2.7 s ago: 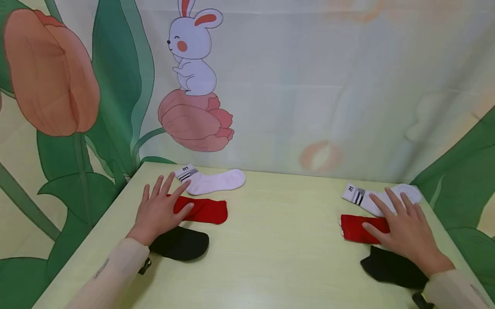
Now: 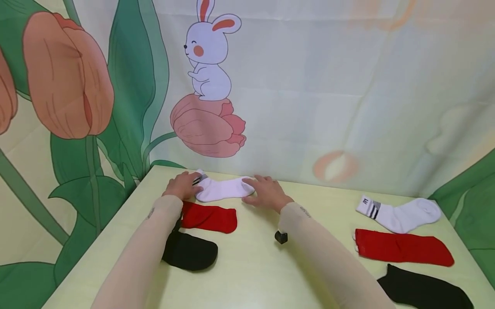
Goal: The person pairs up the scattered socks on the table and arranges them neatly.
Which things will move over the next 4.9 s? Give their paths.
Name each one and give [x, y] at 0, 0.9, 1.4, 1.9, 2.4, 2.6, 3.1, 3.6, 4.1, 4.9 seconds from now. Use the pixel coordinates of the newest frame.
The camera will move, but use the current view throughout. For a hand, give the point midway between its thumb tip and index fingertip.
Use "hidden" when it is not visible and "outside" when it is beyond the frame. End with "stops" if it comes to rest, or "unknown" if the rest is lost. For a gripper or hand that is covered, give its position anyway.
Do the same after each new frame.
white sock with black stripes: [222, 189] [222, 189] [223, 190] [224, 190] [227, 186] [230, 186] [238, 185] [249, 191] [256, 197] [271, 210]
left hand: [201, 179] [202, 181] [201, 180] [199, 178] [199, 172] [201, 171] [206, 169] [215, 173] [219, 180] [229, 190]
right hand: [238, 186] [242, 189] [243, 189] [246, 186] [252, 182] [254, 181] [264, 179] [272, 181] [281, 186] [295, 196]

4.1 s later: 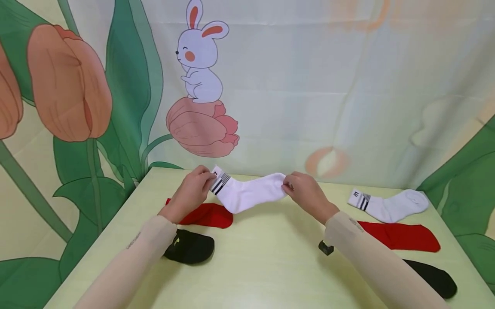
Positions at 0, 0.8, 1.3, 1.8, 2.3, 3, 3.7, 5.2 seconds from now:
white sock with black stripes: [248, 193] [262, 205] [268, 212] [277, 219] [283, 226] [291, 236] [295, 247] [297, 259]
left hand: [214, 179] [223, 188] [227, 194] [233, 201] [238, 207] [244, 215] [248, 223] [250, 235]
right hand: [274, 183] [287, 192] [293, 197] [302, 205] [309, 211] [317, 220] [320, 228] [319, 238]

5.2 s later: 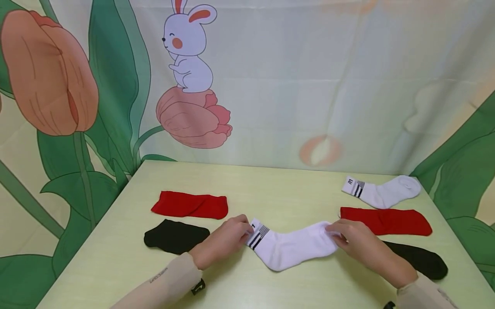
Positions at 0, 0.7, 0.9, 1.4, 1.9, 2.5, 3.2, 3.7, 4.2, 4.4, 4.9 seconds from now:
left hand: [245, 226] [247, 228] [247, 228] [247, 228] [247, 228] [246, 227] [245, 228] [249, 226] [259, 219] [266, 214] [284, 201]
right hand: [314, 227] [315, 232] [315, 233] [315, 234] [315, 234] [315, 233] [315, 234] [322, 231] [336, 218] [342, 211] [357, 198]

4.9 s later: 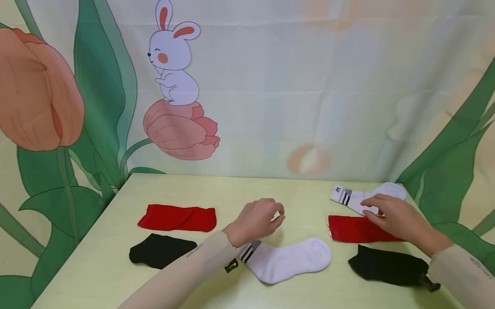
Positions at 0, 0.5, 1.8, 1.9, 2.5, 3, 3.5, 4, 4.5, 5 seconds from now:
left hand: [273, 210] [293, 198] [319, 192] [320, 192] [325, 189] [332, 194] [331, 198] [330, 198] [329, 199] [327, 201]
right hand: [345, 205] [354, 194] [361, 184] [362, 184] [364, 187] [363, 191] [363, 193] stops

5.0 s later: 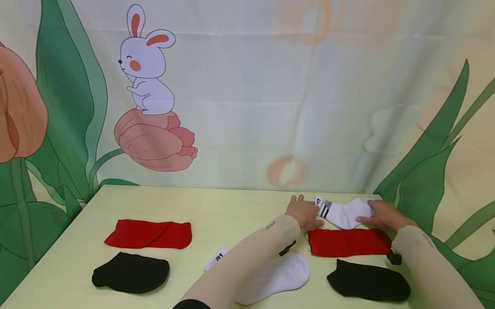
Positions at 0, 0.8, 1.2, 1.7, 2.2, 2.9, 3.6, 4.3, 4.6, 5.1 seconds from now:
left hand: [307, 211] [304, 211] [304, 208] [306, 204] [306, 200] [303, 199] [300, 201] [296, 204] [295, 205] [291, 206]
right hand: [344, 205] [345, 205] [348, 201] [353, 190] [354, 188] [357, 186] [355, 188] [353, 190] stops

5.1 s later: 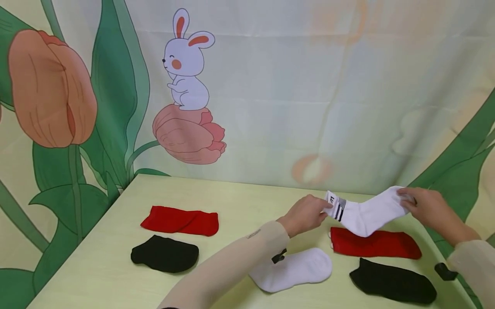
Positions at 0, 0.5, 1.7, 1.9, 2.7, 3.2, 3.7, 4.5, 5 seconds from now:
white sock with black stripes: [367, 215] [362, 218] [351, 224] [348, 225] [335, 226] [323, 230] [314, 234] [301, 242] [296, 244]
left hand: [315, 205] [310, 208] [298, 214] [296, 215] [283, 217] [273, 219] [264, 222] [252, 229] [246, 230]
right hand: [377, 193] [373, 196] [363, 203] [361, 206] [351, 210] [342, 213] [334, 217] [323, 225] [320, 229]

